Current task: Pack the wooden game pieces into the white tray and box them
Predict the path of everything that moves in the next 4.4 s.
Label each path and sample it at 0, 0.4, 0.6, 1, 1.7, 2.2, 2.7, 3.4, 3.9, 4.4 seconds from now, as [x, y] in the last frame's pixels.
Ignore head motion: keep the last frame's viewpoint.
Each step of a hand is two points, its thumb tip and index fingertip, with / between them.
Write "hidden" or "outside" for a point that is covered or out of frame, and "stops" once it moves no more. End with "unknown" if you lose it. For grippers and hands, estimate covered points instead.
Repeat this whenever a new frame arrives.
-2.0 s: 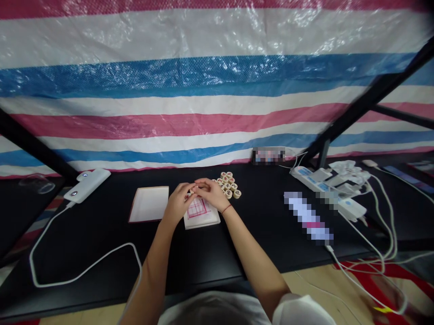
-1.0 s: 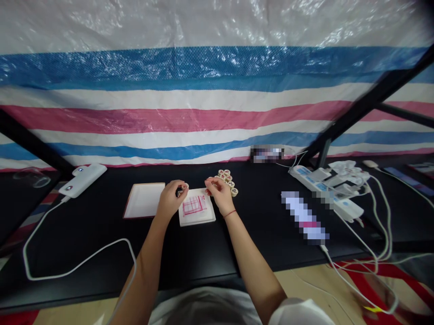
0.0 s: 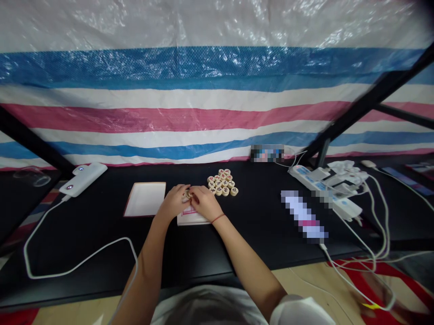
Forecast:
round wooden game piece: hidden hidden hidden hidden hidden [199, 183] [190, 187] [196, 196] [191, 195] [191, 194]
round wooden game piece: hidden hidden hidden hidden hidden hidden [209, 182] [208, 182] [199, 194] [198, 194]
left hand: [188, 199]/[191, 187] [186, 196]/[190, 189] [186, 197]/[190, 188] [191, 198]/[194, 186] [192, 197]/[195, 195] [197, 191]/[197, 180] [192, 189]/[192, 186] [199, 199]/[197, 200] [195, 200]/[196, 189] [192, 198]/[196, 189]
right hand: [194, 197]/[188, 196] [193, 197]/[188, 196] [192, 197]/[188, 195] [212, 176]/[209, 174] [219, 177]/[217, 171] [196, 184]/[197, 179] [205, 182]/[206, 180] [205, 183]/[206, 181] [201, 197]/[197, 193] [199, 197]/[196, 196]

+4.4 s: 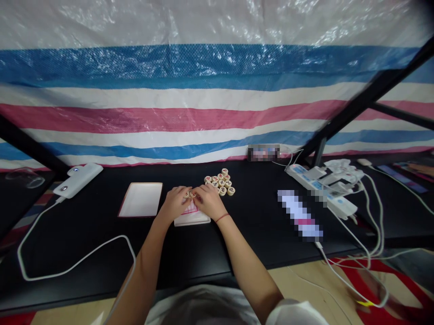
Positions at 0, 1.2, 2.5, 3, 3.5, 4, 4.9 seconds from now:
round wooden game piece: hidden [214, 171] [209, 184] [199, 193] [200, 193] [197, 196] [202, 193]
left hand: [188, 198]/[192, 189] [194, 197]/[194, 182] [200, 200]/[201, 197] [188, 199]/[188, 187] [193, 198]/[194, 192] [186, 198]/[189, 191] [180, 198]/[188, 190]
right hand: [195, 197]/[192, 196] [214, 171]/[214, 171] [210, 184]/[209, 182] [200, 197]/[197, 190] [201, 197]/[197, 193] [198, 199]/[193, 195] [202, 180]/[203, 177]

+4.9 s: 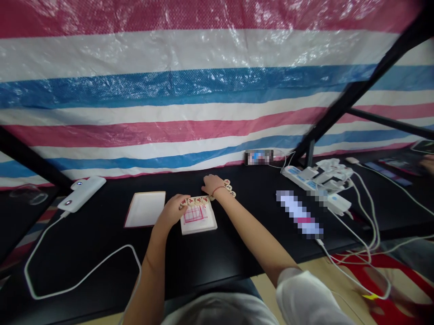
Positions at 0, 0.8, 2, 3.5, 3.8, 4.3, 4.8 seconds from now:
round wooden game piece: hidden [190, 192] [193, 213] [184, 207] [184, 208] [182, 211] hidden
round wooden game piece: hidden hidden [205, 189] [188, 211] [187, 211] [186, 207] hidden
left hand: [184, 205]/[191, 197] [191, 198]/[191, 187] [194, 214]/[195, 214] [179, 201]/[185, 198] [179, 202]/[185, 198] [189, 207]/[189, 198] [188, 210]/[190, 199]
right hand: [204, 186]/[204, 184] [192, 190]/[192, 186] [205, 188]/[203, 189] [190, 215]/[187, 213] [189, 213]/[186, 212] [206, 202]/[204, 202] [214, 185]/[212, 182]

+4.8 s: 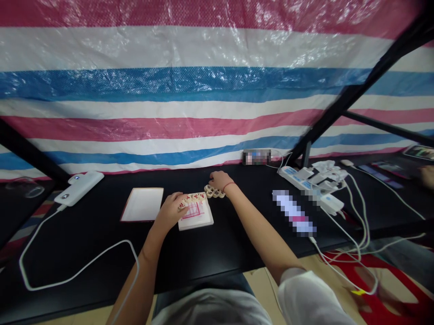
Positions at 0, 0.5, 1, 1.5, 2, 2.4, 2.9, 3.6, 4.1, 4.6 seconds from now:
round wooden game piece: hidden hidden [210, 175] [193, 194] [190, 209] [185, 207] [184, 209] hidden hidden hidden
round wooden game piece: hidden hidden hidden hidden [204, 189] [196, 204] [191, 208] [188, 206] stops
left hand: [185, 206]/[187, 196] [184, 209]/[188, 194] [186, 208]/[188, 193] [190, 201]/[193, 193] [190, 207]/[192, 207] [190, 207]/[191, 194] stops
right hand: [211, 183]/[210, 180] [209, 176]/[209, 177] [208, 180]/[207, 177] [192, 196]/[192, 192] [202, 191]/[202, 187] [198, 206]/[193, 201] [194, 210]/[189, 208] [192, 208]/[188, 203] [206, 192]/[203, 187] [217, 182]/[216, 178]

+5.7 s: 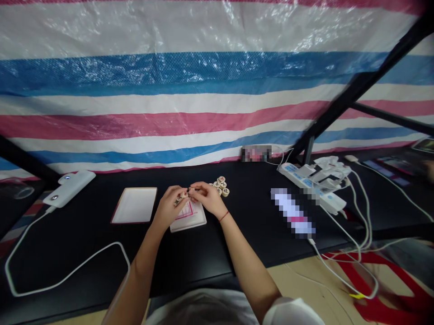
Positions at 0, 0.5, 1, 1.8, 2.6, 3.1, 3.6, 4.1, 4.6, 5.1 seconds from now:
round wooden game piece: [186, 193] [191, 206] [188, 208] [181, 206] [181, 207] hidden hidden hidden hidden hidden
round wooden game piece: [191, 190] [201, 186] [198, 191] [190, 205] [189, 205] [188, 202] [188, 202] hidden hidden hidden
round wooden game piece: hidden hidden hidden hidden hidden hidden [216, 171] [191, 196] [194, 205] [193, 205]
round wooden game piece: hidden hidden hidden hidden hidden hidden hidden [195, 195] [211, 184] [205, 188]
left hand: [185, 197]/[186, 191] [192, 208]/[190, 207] [189, 210]/[190, 205] [186, 208]/[185, 193] [187, 208]/[186, 192] [187, 207]/[189, 194] [187, 206]/[188, 192] [190, 201]/[192, 194] [195, 205]/[195, 205] [197, 207]/[199, 209]
right hand: [191, 192]/[191, 187] [199, 185]/[200, 184] [196, 194]/[196, 189] [192, 210]/[189, 206] [192, 206]/[188, 203] [219, 177]/[220, 173] [213, 175]/[212, 173] [192, 198]/[193, 193] [215, 182]/[213, 181] [205, 188]/[204, 188]

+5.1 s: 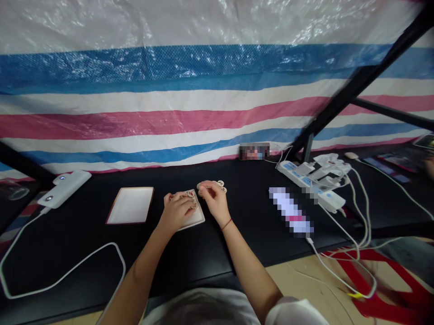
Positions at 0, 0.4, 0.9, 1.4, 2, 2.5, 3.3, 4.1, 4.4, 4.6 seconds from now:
round wooden game piece: [201, 188] [194, 199] [191, 202] [191, 201] [192, 203] [192, 203] hidden hidden hidden hidden
round wooden game piece: hidden hidden hidden hidden hidden [195, 185] [190, 195] [173, 218] stops
left hand: [194, 207]/[196, 209] [188, 205]/[186, 191] [186, 206]/[185, 192] [187, 206]/[186, 193] [183, 202]/[181, 186] [178, 197]/[179, 187] [175, 219]/[175, 220] [162, 213]/[168, 209] stops
right hand: [201, 188]/[200, 187] [192, 202]/[190, 197] [192, 205]/[191, 204] [195, 204]/[190, 204] [199, 187]/[199, 181] [193, 185]/[193, 183] [187, 198]/[190, 193] [178, 221]/[172, 222] [177, 219]/[173, 220] [179, 216]/[175, 215]

